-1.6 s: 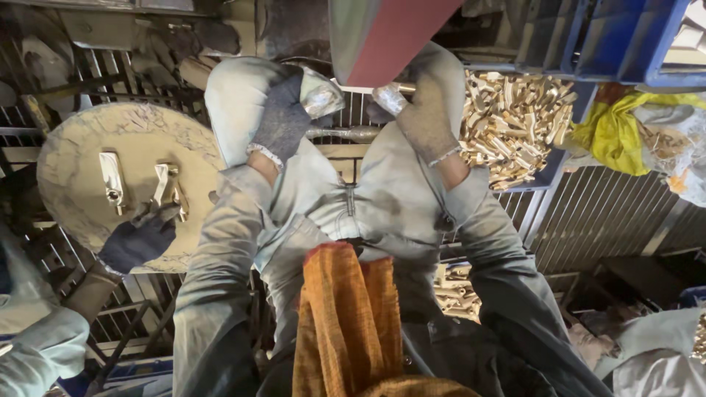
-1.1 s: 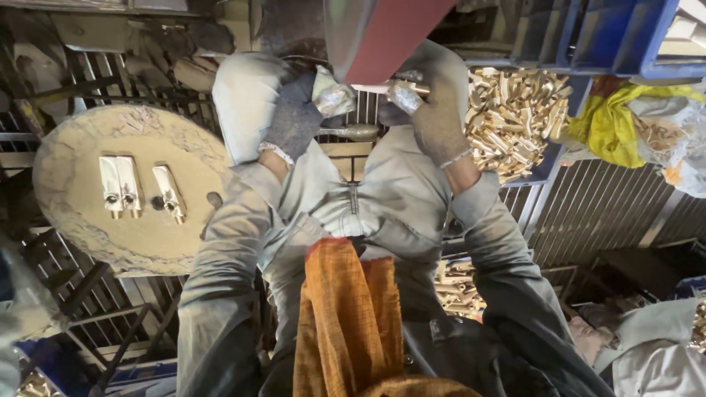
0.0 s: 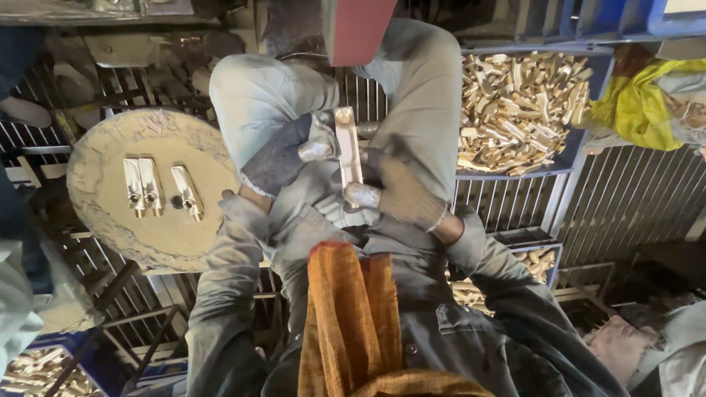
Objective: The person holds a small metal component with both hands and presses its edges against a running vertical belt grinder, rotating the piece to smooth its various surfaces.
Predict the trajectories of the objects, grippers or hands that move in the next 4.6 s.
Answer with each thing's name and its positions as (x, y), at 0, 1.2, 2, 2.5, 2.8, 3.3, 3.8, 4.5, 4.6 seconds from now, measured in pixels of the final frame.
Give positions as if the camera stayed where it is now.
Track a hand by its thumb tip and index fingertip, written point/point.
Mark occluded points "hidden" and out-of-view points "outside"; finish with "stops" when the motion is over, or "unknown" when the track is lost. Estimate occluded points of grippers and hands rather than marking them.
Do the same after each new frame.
brass faucet body: (349, 152) (350, 99) (389, 138) (359, 168) (366, 148) (362, 137) (356, 93) (356, 90) (356, 86)
left hand: (324, 143)/(330, 121) (329, 113)/(333, 85) (326, 178)/(327, 150) (310, 167)/(322, 150) (316, 155)/(322, 128) (339, 138)/(342, 108) (336, 100)/(338, 81) (343, 111)/(337, 79) (344, 107)/(338, 79)
right hand: (348, 193)/(347, 161) (347, 92)/(338, 91) (358, 171)/(368, 138) (385, 188)/(388, 139) (391, 178)/(404, 144) (375, 189)/(397, 172) (354, 123)/(382, 117) (351, 109)/(375, 110) (350, 114)/(375, 109)

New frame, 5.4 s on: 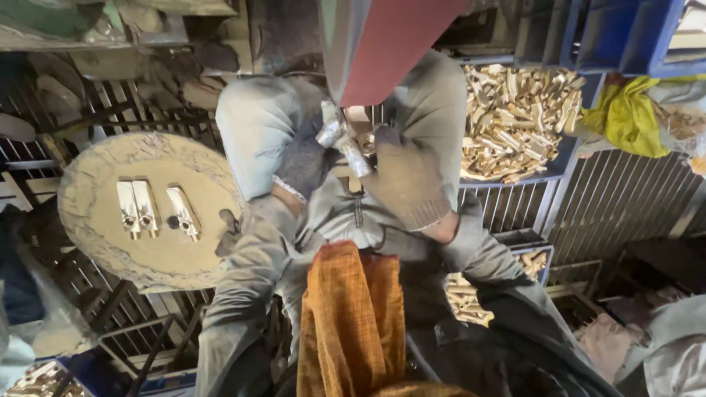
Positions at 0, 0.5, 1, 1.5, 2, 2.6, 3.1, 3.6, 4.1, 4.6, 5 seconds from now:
brass faucet body: (357, 121) (357, 123) (351, 121) (369, 202) (392, 198) hidden hidden hidden hidden hidden hidden
left hand: (343, 150)/(342, 113) (345, 152)/(342, 125) (348, 154)/(348, 128) (348, 217)/(347, 192) (364, 220)/(367, 183) (349, 205)/(354, 176) (343, 204)/(342, 172) (310, 228)/(283, 197) (205, 232)/(180, 233) (198, 230)/(170, 223) (206, 221)/(182, 221)
right hand: (353, 157)/(379, 147) (355, 158)/(372, 141) (353, 155)/(376, 143) (397, 232)/(405, 188) (415, 220)/(428, 188) unknown

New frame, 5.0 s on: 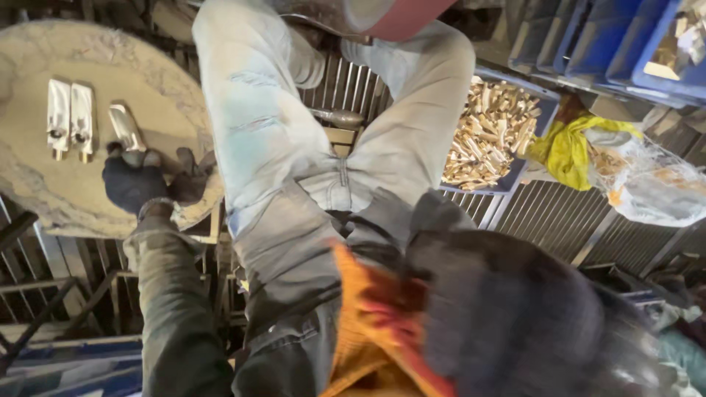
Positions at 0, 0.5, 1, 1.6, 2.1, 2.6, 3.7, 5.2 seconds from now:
brass faucet body: (127, 130) (127, 136) (342, 171) (413, 141) (414, 103) (395, 42) (452, 96) (392, 60)
left hand: (155, 155)/(124, 150) (144, 173)/(142, 150) (305, 168)/(322, 152) (349, 184)/(341, 126) (363, 138)/(353, 94) (351, 75)/(348, 63) (386, 156)/(379, 105) (330, 83)/(323, 63)
right hand: (350, 263)/(340, 228) (317, 196)/(310, 164) (359, 185)/(340, 118) (407, 148)/(426, 117) (409, 128)/(418, 88) (389, 54)/(414, 24) (443, 116)/(418, 84) (385, 87)/(393, 60)

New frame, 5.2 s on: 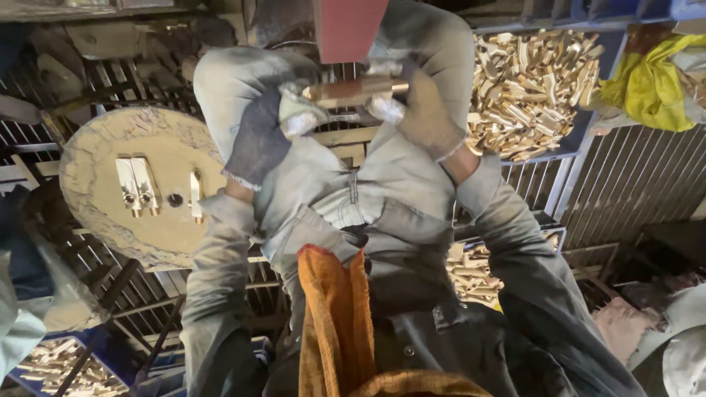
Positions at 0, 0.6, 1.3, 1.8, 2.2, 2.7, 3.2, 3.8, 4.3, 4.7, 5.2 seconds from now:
brass faucet body: (355, 89) (348, 68) (353, 73) (362, 173) (356, 105) (344, 72) (349, 71) (352, 69) (330, 175) (344, 163) (332, 103)
left hand: (310, 115)/(304, 94) (310, 75)/(307, 63) (313, 90)/(312, 82) (315, 188)/(305, 148) (313, 125)/(307, 107) (301, 86)/(303, 74) (307, 81)/(308, 73) (308, 79)/(313, 67) (295, 169)/(313, 139) (316, 160)/(328, 132) (311, 102)/(328, 78)
right hand: (368, 104)/(375, 70) (363, 61)/(374, 55) (367, 74)/(375, 51) (383, 193)/(392, 136) (369, 122)/(381, 81) (352, 79)/(368, 34) (359, 70)/(371, 37) (357, 60)/(370, 36) (349, 211)/(337, 174) (341, 210)/(346, 166) (325, 130)/(324, 114)

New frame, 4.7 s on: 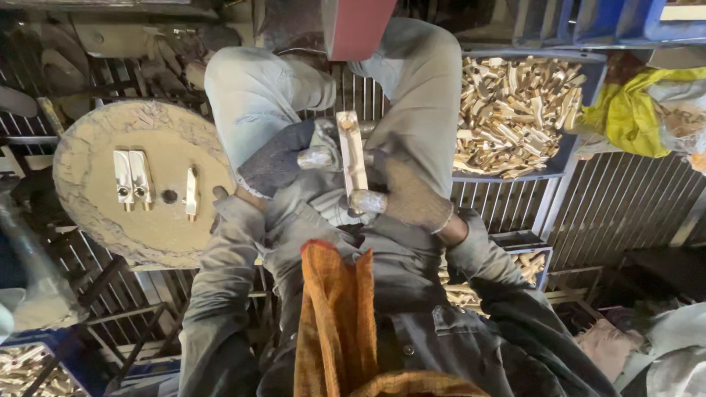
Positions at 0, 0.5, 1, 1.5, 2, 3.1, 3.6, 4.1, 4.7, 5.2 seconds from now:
brass faucet body: (352, 158) (344, 99) (348, 89) (357, 149) (373, 138) (359, 134) (355, 90) (353, 85) stops
left hand: (325, 153)/(338, 128) (325, 96)/(340, 77) (327, 81)/(340, 64) (334, 164)/(346, 125) (333, 168)/(331, 147) (338, 131)/(344, 109) (338, 116)/(330, 79) (333, 102)/(340, 74) (331, 114)/(330, 76) (336, 113)/(334, 80)
right hand: (348, 201)/(354, 161) (337, 121)/(335, 110) (343, 86)/(335, 84) (350, 193)/(355, 154) (338, 161)/(354, 135) (364, 183)/(389, 170) (346, 107)/(378, 113) (347, 102)/(370, 105) (341, 107)/(367, 106) (345, 111)/(364, 106)

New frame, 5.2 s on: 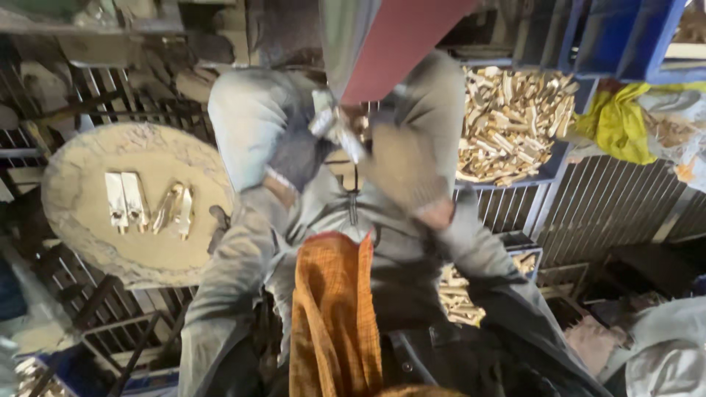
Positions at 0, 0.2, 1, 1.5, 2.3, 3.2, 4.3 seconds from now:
brass faucet body: (354, 117) (353, 118) (369, 173) (373, 194) hidden hidden hidden
brass faucet body: (116, 201) (116, 201) (116, 201) (116, 201) (116, 201) (96, 202) (85, 225)
left hand: (338, 141)/(336, 110) (330, 128)/(336, 112) (336, 190)/(347, 160) (347, 217)/(349, 183) (197, 236)/(174, 222) (99, 231)/(78, 235) (75, 248)/(82, 242)
right hand: (352, 148)/(370, 141) (357, 158)/(369, 138) (393, 207)/(403, 164) (404, 222)/(410, 181) (577, 39)/(610, 29) (416, 158)/(440, 132) (400, 163)/(415, 139)

